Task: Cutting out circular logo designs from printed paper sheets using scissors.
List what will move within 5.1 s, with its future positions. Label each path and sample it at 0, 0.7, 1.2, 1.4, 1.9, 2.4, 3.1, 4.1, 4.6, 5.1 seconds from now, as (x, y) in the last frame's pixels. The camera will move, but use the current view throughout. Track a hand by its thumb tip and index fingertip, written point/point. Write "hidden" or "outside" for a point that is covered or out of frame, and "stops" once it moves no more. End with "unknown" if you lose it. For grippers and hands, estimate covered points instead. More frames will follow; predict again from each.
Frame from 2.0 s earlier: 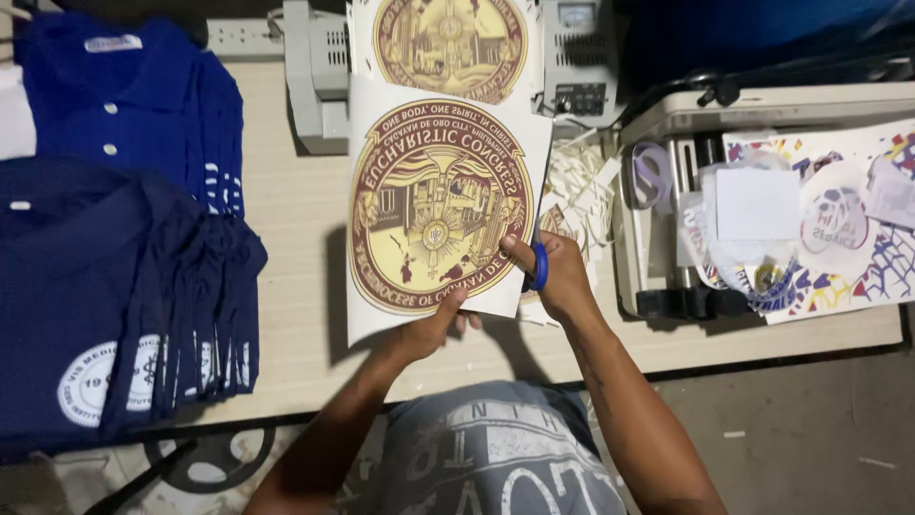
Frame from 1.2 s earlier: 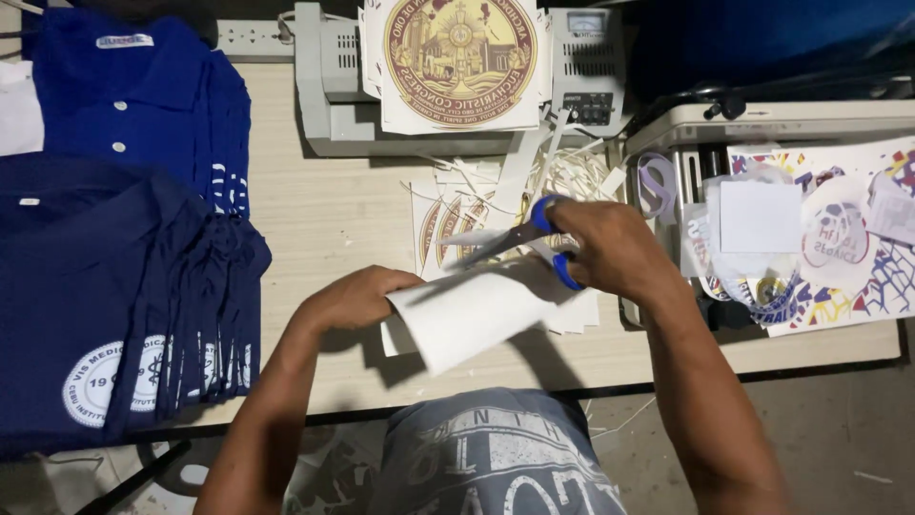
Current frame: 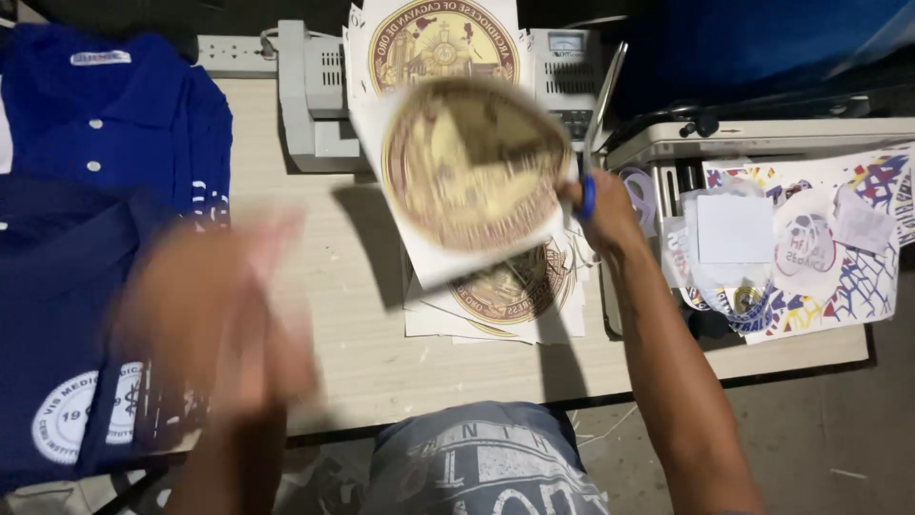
blue-handled scissors: (590, 160) (562, 88) (504, 273) (506, 278) (506, 278) (507, 281) (494, 288) (555, 327) (545, 303) (571, 248)
paper sheet with round logo: (472, 172) (443, 73) (450, 75) stops
paper sheet with round logo: (508, 290) (508, 290) (508, 290) (508, 290) (508, 290) (508, 290) (560, 304) hidden hidden (718, 311)
left hand: (342, 230)/(339, 192) (422, 303)/(430, 284) (431, 311)/(415, 285) (437, 304)/(418, 283) (439, 299)/(417, 277) (439, 306)/(415, 291) (470, 297)/(466, 297) (415, 355)/(434, 346) (433, 360)/(426, 314) (460, 318)/(460, 313)
right hand: (562, 189)/(569, 195) (527, 107)/(545, 124) (498, 298)/(501, 295) (494, 309)/(511, 297) (495, 309)/(515, 299) (494, 310)/(511, 296) (493, 318)/(502, 303) (541, 330)/(531, 337) (531, 319)/(517, 324) (537, 273)/(531, 267)

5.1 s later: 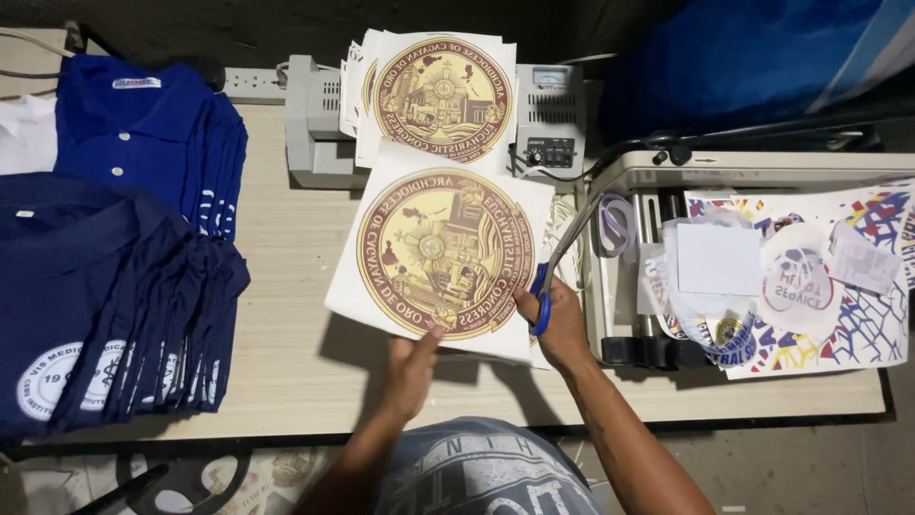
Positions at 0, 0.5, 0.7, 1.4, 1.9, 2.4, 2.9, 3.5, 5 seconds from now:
blue-handled scissors: (550, 266) (542, 255) (537, 253) (482, 295) (484, 289) (489, 290) (493, 278) (495, 276) (511, 258)
paper sheet with round logo: (443, 253) (427, 240) (400, 211) (339, 137) (347, 136) (355, 140) (369, 168) (374, 167) (395, 198)
left hand: (438, 331)/(441, 327) (449, 316)/(454, 321) (436, 290)/(441, 301) (416, 220)/(417, 203) (422, 216)/(423, 199) (434, 223)/(445, 219) (443, 246)/(456, 255) (445, 249)/(461, 258) (456, 276)/(472, 282)
right hand: (516, 290)/(512, 284) (506, 278)/(512, 275) (512, 276)/(505, 268) (457, 334)/(462, 323) (462, 319)/(466, 326) (467, 318)/(472, 326) (468, 310)/(474, 318) (472, 306)/(478, 316) (483, 274)/(478, 278)

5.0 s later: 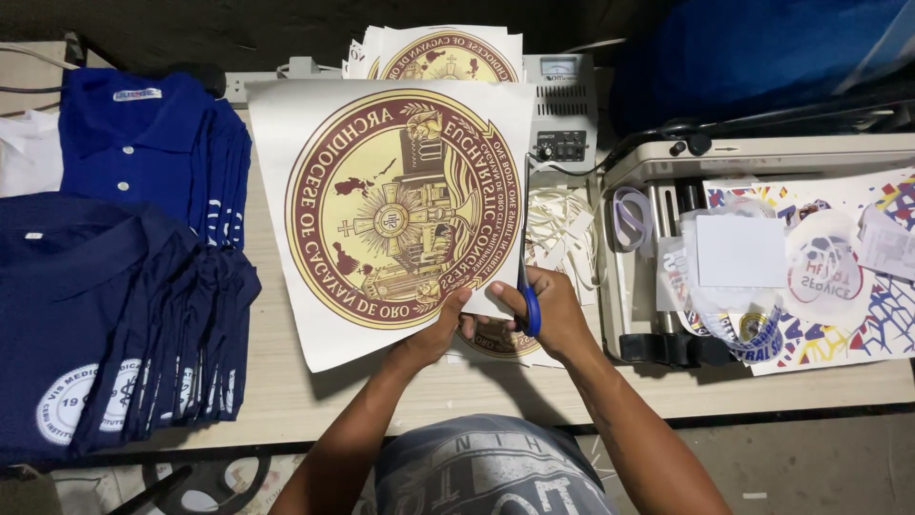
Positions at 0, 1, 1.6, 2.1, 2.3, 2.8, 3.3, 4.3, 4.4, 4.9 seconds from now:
blue-handled scissors: (523, 267) (530, 260) (550, 256) (589, 233) (583, 232) (526, 277) (496, 296) (505, 288) (507, 284) (510, 281)
paper sheet with round logo: (400, 209) (413, 228) (431, 229) (456, 239) (455, 214) (388, 186) (361, 157) (378, 168) (392, 172) (390, 169)
left hand: (466, 288)/(483, 293) (471, 305)/(486, 313) (452, 314)/(460, 307) (377, 278)/(406, 261) (452, 322)/(458, 302) (453, 262)/(461, 258) (442, 233)/(452, 223) (462, 246)/(477, 254) (467, 252)/(479, 254) (469, 251)/(484, 242)
right hand: (494, 286)/(490, 288) (500, 274)/(495, 274) (523, 264)/(523, 275) (553, 266)/(556, 255) (543, 259)/(544, 251) (503, 299)/(502, 296) (474, 332)/(480, 332) (482, 316)/(488, 324) (485, 313)/(489, 320) (485, 308)/(490, 318)

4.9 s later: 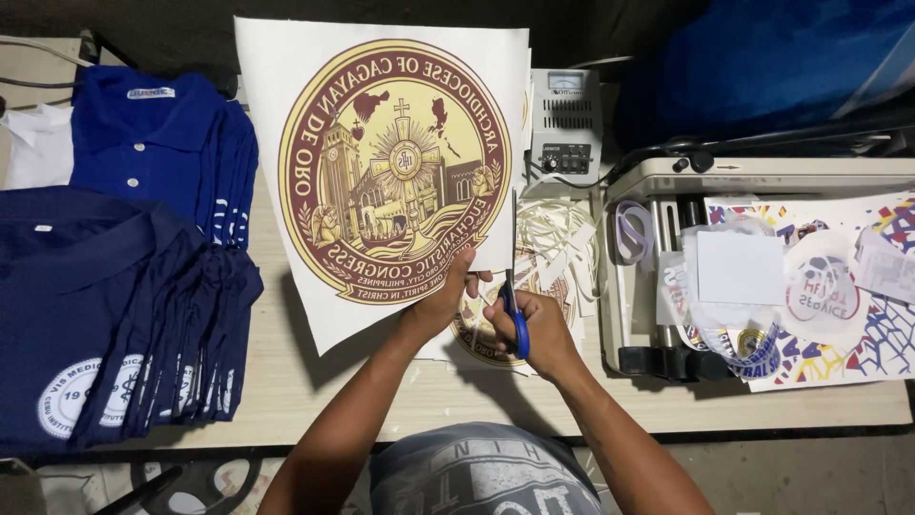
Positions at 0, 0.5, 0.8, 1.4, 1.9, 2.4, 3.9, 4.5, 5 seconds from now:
blue-handled scissors: (512, 283) (524, 277) (523, 277) (532, 267) (530, 265) (539, 256) (543, 256) (600, 228) (562, 235)
paper sheet with round logo: (396, 169) (411, 192) (409, 194) (420, 205) (420, 205) (430, 220) (411, 230) (460, 247) (432, 213)
left hand: (472, 251)/(488, 243) (478, 273)/(487, 288) (478, 273)/(484, 286) (480, 283)/(490, 295) (480, 284)/(490, 295) (486, 300)/(490, 307) (455, 311)/(471, 312) (382, 277)/(400, 263) (476, 285)/(488, 269)
right hand: (487, 309)/(492, 320) (492, 298)/(490, 304) (493, 297)/(488, 301) (500, 284)/(497, 286) (499, 280)/(497, 289) (508, 268)/(502, 262) (520, 279)/(518, 285) (558, 260)/(563, 251) (528, 255)/(533, 246)

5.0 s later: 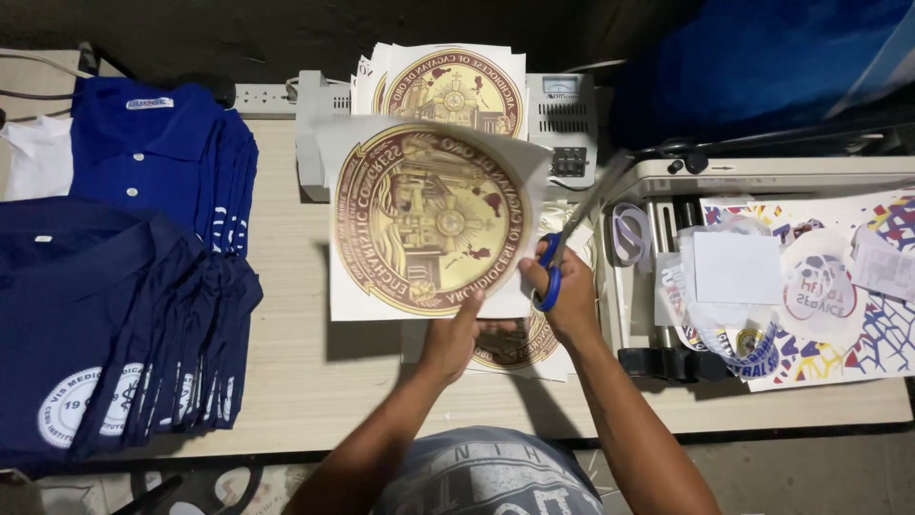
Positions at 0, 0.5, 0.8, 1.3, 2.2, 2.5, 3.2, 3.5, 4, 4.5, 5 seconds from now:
blue-handled scissors: (560, 240) (495, 318) (500, 309) (501, 306) (508, 293) (510, 291) (518, 280) (524, 273) (525, 269) (532, 256) (537, 250)
paper sheet with round logo: (433, 219) (360, 161) (370, 165) (368, 160) (388, 179) (386, 179) (399, 188) (408, 197) (407, 199) (416, 211) (421, 217)
left hand: (477, 289)/(488, 274) (436, 243)/(444, 240) (447, 243)/(444, 229) (450, 243)/(446, 227) (464, 262)/(478, 266) (463, 260)/(480, 270) (470, 269)/(482, 280) (474, 277)/(482, 290) (474, 281)/(487, 279) (477, 290)/(488, 286) (481, 300)/(491, 303)
right hand: (527, 260)/(532, 251) (476, 352)/(479, 351) (478, 342)/(484, 346) (479, 334)/(487, 345) (485, 321)/(491, 330) (484, 319)/(494, 331) (487, 297)/(482, 307) (495, 292)/(499, 304) (495, 285)/(495, 296) (502, 271)/(497, 271) (505, 264)/(499, 265)

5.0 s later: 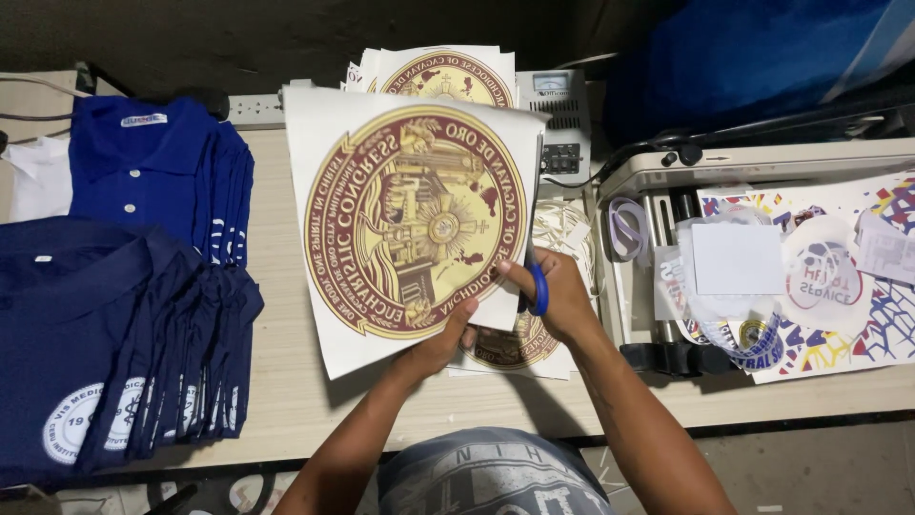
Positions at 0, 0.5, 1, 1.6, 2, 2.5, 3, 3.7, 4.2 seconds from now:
blue-handled scissors: (532, 249) (534, 242) (598, 215) (552, 240) (501, 307) (497, 297) (501, 294) (506, 284) (511, 275)
paper sheet with round logo: (415, 220) (418, 228) (446, 228) (411, 212) (342, 166) (360, 159) (371, 156) (383, 177) (395, 185)
left hand: (478, 301)/(489, 304) (471, 307)/(480, 298) (395, 316)/(401, 309) (474, 283)/(494, 277) (430, 238)/(444, 226) (443, 236)/(458, 225) (448, 234)/(473, 251) (461, 252)/(479, 272) (463, 262)/(481, 283)
right hand: (500, 265)/(495, 265) (502, 258)/(502, 266) (562, 247)/(566, 235) (516, 267)/(520, 262) (479, 343)/(484, 333) (476, 332)/(481, 334) (480, 326)/(485, 336) (482, 312)/(488, 323) (484, 299)/(491, 310)

